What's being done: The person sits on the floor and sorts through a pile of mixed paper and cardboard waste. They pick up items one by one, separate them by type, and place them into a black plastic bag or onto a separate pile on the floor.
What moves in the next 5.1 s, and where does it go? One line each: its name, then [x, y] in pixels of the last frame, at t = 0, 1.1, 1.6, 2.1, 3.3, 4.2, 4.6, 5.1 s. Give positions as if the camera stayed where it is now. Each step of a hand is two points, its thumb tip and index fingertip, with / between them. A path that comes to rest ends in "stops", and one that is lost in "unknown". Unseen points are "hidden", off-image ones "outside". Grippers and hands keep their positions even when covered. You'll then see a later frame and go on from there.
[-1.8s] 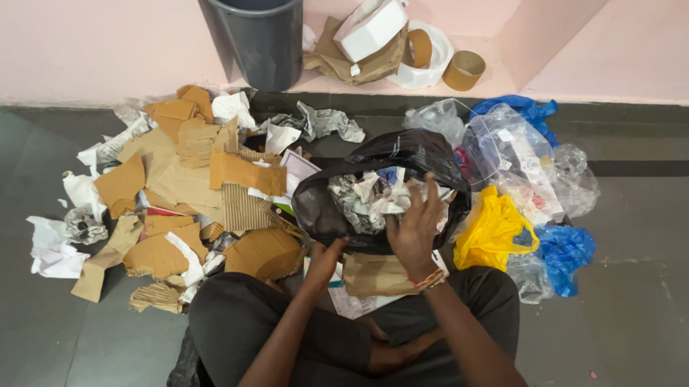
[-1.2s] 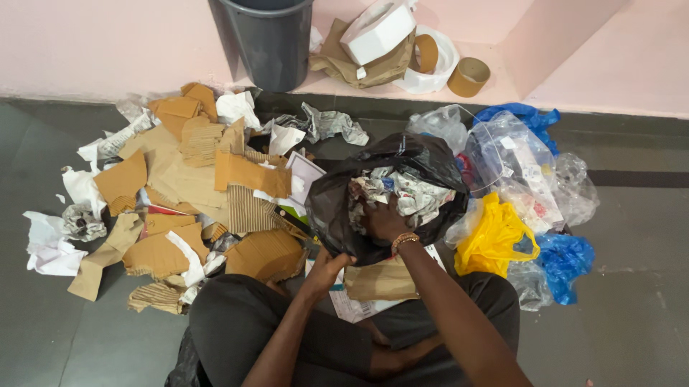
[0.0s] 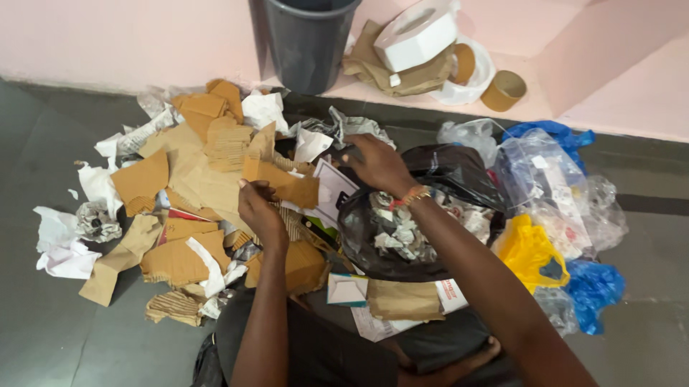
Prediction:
long crumpled newspaper sheet: [355, 127] [353, 135] [352, 125] [355, 171] [429, 211] [429, 221] stops
folded tan paper strip: [121, 258] [121, 258] [121, 258] [121, 258] [121, 258] [121, 258] [121, 258] [108, 250]
left hand: [241, 182]/[267, 184] [235, 180]/[261, 181] [268, 167]/[272, 167] [297, 189]/[293, 174] [364, 241]/[364, 241] [314, 212]/[321, 217] [217, 209]/[219, 208] [93, 267]/[56, 274]
right hand: [346, 159]/[346, 140] [318, 129]/[317, 120] [381, 55]/[373, 67] [441, 120]/[431, 133] [401, 232]/[403, 209] [427, 222]/[434, 210] [408, 308]/[415, 297] [408, 306]/[415, 293]

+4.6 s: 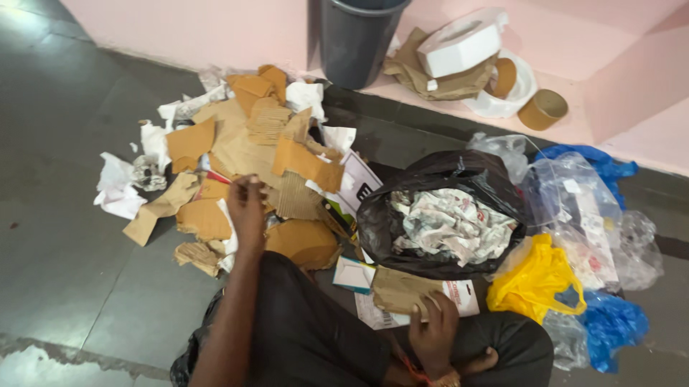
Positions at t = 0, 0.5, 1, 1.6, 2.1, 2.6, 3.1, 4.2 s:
pinkish-white crumpled paper: [119, 200] [119, 200] [136, 164] [202, 181] [256, 196] [265, 214] [273, 220] [458, 311]
crumpled white tissue paper: [154, 141] [154, 141] [154, 141] [188, 152] [214, 188] hidden hidden [393, 296]
crumpled newspaper ball: [149, 172] [149, 172] [158, 166] [210, 199] [248, 223] [310, 250] stops
folded tan paper strip: [162, 207] [160, 200] [139, 165] [139, 165] hidden hidden hidden hidden
orange-brown cardboard piece: [191, 143] [191, 143] [191, 143] [210, 168] [268, 184] stops
rounded torn brown cardboard: [206, 217] [206, 217] [206, 217] [206, 217] [191, 221] [195, 228] stops
left hand: [255, 182]/[256, 182] [142, 219]/[113, 220] [153, 158]/[105, 156] [208, 180]/[191, 175] [234, 215]/[241, 222] [266, 197]/[259, 187] [265, 211]/[250, 191] [416, 326]/[418, 308]
right hand: [416, 307]/[425, 296] [417, 307]/[426, 295] [420, 311]/[430, 301] [417, 312]/[427, 304] [415, 309]/[425, 300] [422, 310]/[434, 299] [425, 309]/[438, 299] [468, 303]/[471, 298]

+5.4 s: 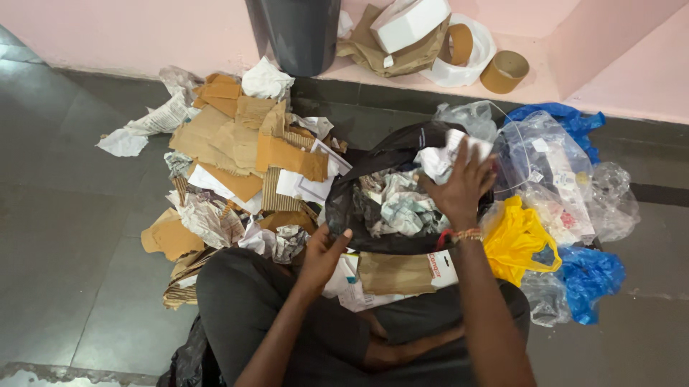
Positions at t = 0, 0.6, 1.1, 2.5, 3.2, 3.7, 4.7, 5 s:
black plastic bag: [407, 183] [421, 184] [430, 182] [409, 186] [409, 186] [407, 183] stops
pinkish-white crumpled paper: [450, 157] [382, 198] hidden [385, 182] hidden hidden hidden hidden
tan corrugated cardboard square: [395, 273] [395, 273] [395, 273] [389, 287] [396, 189] [384, 198] [386, 188] [389, 191]
left hand: [350, 232]/[351, 228] [359, 232]/[366, 219] [385, 268]/[391, 259] [294, 225]/[302, 224] [309, 227]/[316, 233] [347, 231]/[331, 213] [326, 220]/[329, 213] [322, 218]/[327, 216]
right hand: [422, 178]/[468, 142] [376, 230]/[382, 196] [393, 197]/[396, 188] [403, 291]/[400, 268] [399, 228]/[402, 200] [366, 210]/[381, 178] [399, 179]/[405, 168] [402, 267]/[405, 262]

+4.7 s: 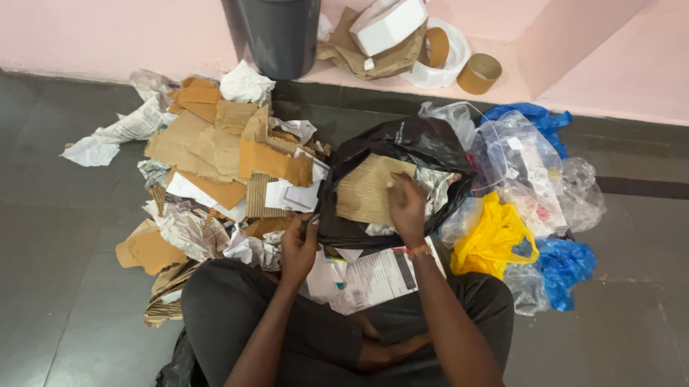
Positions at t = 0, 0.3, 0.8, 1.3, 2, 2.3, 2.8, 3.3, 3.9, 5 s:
small pale pink box: hidden hidden hidden [351, 254] [394, 232] [344, 210] [339, 202] [353, 204] stops
crumpled white tissue paper: [323, 276] [323, 276] [323, 276] [323, 276] [323, 276] [323, 276] [323, 276] [323, 276] [337, 282] [369, 168]
right hand: [386, 181]/[392, 170] [392, 267]/[395, 262] [363, 297]/[373, 252] [350, 264]/[362, 240] [381, 260]/[406, 241] [365, 230]/[370, 209] [343, 221]/[332, 208] [322, 279]/[325, 270] [360, 287]/[359, 280] [360, 180]/[375, 162]

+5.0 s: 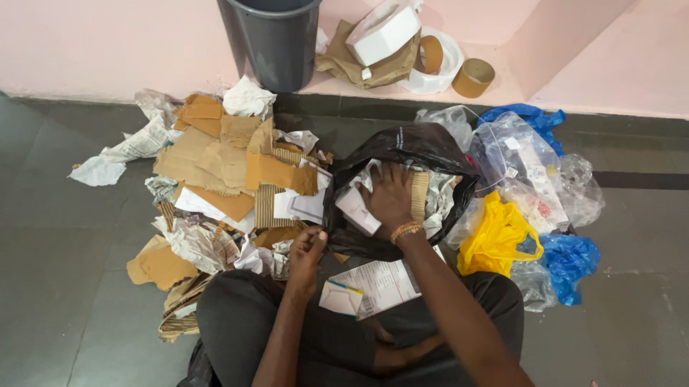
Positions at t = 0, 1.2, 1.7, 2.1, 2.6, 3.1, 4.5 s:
white, teal and yellow small box: [341, 297] [341, 291] [390, 267] [388, 271] [425, 191] [373, 184] [401, 189]
white booklet with black logo: [309, 203] [309, 203] [309, 203] [309, 203] [309, 203] [309, 203] [306, 182]
orange-brown cardboard strip: [282, 173] [282, 173] [282, 173] [282, 173] [282, 173] [282, 173] [272, 192]
ribbed cardboard piece: [271, 206] [271, 206] [271, 206] [271, 206] [271, 206] [271, 206] [284, 164]
left hand: [323, 235]/[325, 233] [306, 230]/[309, 230] [334, 266]/[313, 254] [386, 271]/[360, 246] [410, 194]/[400, 161] [404, 188]/[391, 173] [299, 223]/[303, 206]
right hand: [361, 186]/[374, 168] [349, 308]/[345, 273] [393, 276]/[400, 260] [420, 269]/[411, 256] [435, 228]/[451, 216] [454, 244]/[448, 242] [464, 194]/[482, 180]

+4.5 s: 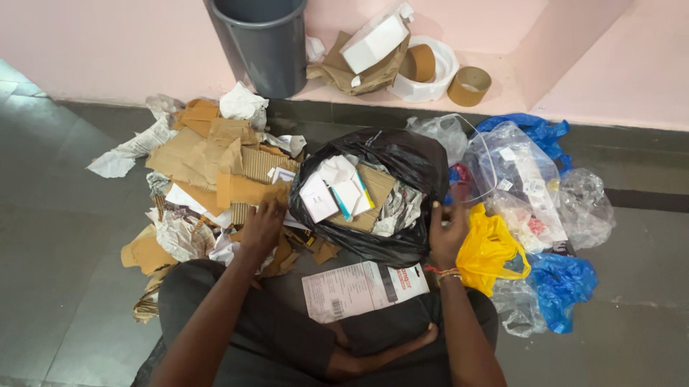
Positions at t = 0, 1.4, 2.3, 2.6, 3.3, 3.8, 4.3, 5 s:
white booklet with black logo: [283, 185] [239, 194] [261, 261] [261, 261] [261, 261] [347, 275] [350, 272] [330, 275]
flattened white and teal carton: hidden [229, 238] [293, 195] [383, 210] [381, 209] [367, 204] stops
left hand: [274, 225]/[280, 208] [219, 225]/[214, 212] [293, 207]/[285, 206] [382, 213]/[388, 201] [391, 199]/[386, 182] [343, 286]/[361, 265] [331, 289]/[322, 282] [324, 282]/[312, 274]
right hand: [436, 204]/[455, 191] [437, 217]/[438, 215] [437, 218]/[437, 216] [449, 225]/[449, 221] [451, 228]/[448, 227] stops

